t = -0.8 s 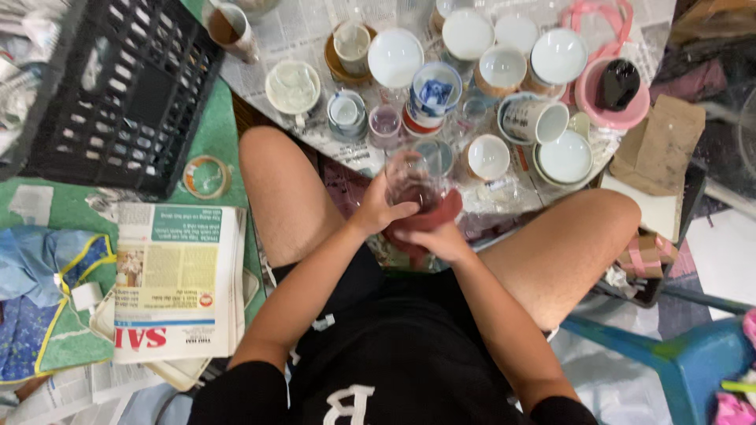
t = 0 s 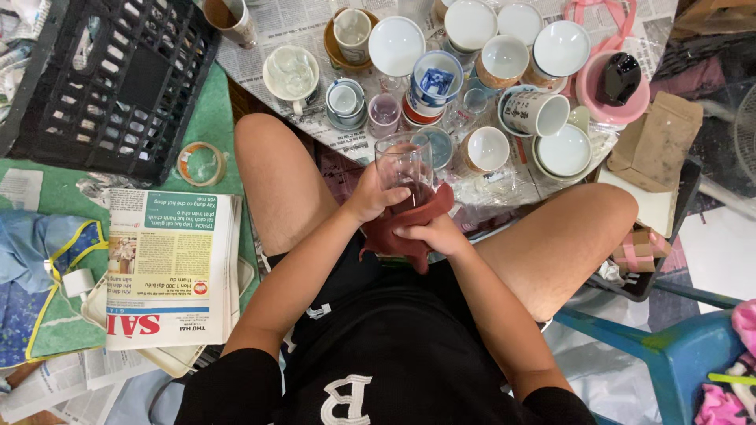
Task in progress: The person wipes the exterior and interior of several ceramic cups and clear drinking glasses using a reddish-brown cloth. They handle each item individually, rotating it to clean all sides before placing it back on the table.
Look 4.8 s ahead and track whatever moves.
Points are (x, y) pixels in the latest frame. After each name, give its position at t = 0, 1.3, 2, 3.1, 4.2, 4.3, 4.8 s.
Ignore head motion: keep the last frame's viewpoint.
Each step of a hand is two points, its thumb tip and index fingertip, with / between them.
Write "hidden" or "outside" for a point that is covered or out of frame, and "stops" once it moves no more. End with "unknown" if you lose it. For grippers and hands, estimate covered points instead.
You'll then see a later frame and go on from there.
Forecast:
tall clear drinking glass: (405, 172) (472, 185) (512, 178) (462, 182) (442, 179) stops
reddish-brown cloth: (408, 224) (432, 206) (471, 198) (513, 189) (489, 191) (485, 189) (509, 190)
left hand: (406, 194)/(415, 146) (396, 162)/(401, 151) (429, 200)/(430, 210) (420, 188)/(428, 174) (397, 160)/(395, 152) (396, 169)/(401, 154) (390, 166)/(395, 147)
right hand: (402, 232)/(401, 197) (431, 216)/(457, 170) (514, 209)/(495, 177) (504, 207)/(496, 184) (468, 200)/(473, 146) (476, 192)/(479, 148) (503, 188)/(501, 171)

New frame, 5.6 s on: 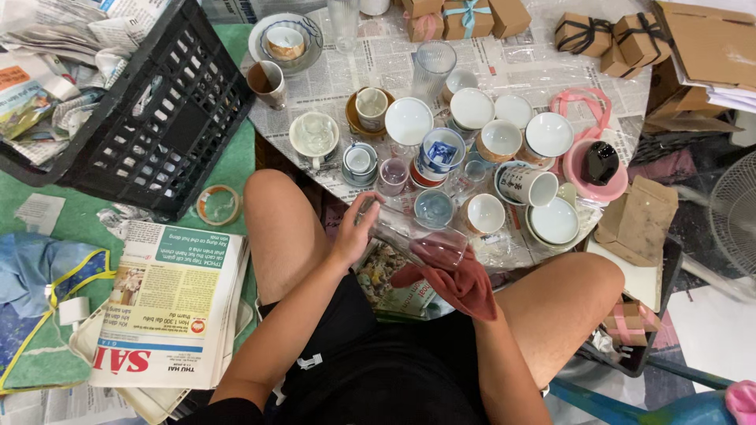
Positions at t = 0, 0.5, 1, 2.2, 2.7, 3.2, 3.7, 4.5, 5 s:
tall clear drinking glass: (413, 235) (417, 235) (414, 240) (456, 210) (420, 266) (405, 247) (419, 288) (366, 261) (381, 275)
reddish-brown cloth: (455, 277) (448, 272) (444, 285) (428, 238) (402, 318) (418, 288) (386, 337) (417, 259) (428, 271)
left hand: (375, 206)/(381, 203) (368, 222)/(381, 195) (371, 211)/(378, 198) (403, 255)/(408, 232) (379, 252)/(425, 184) (410, 259)/(408, 204) (396, 308)/(415, 244) (367, 293)/(337, 227) (362, 312)/(356, 250)
right hand: (424, 267)/(420, 251) (432, 269)/(424, 244) (422, 287)/(416, 257) (419, 248)/(454, 200) (415, 304)/(406, 246) (395, 295)/(405, 247) (416, 316)/(409, 261) (397, 278)/(400, 233) (440, 263)/(426, 238)

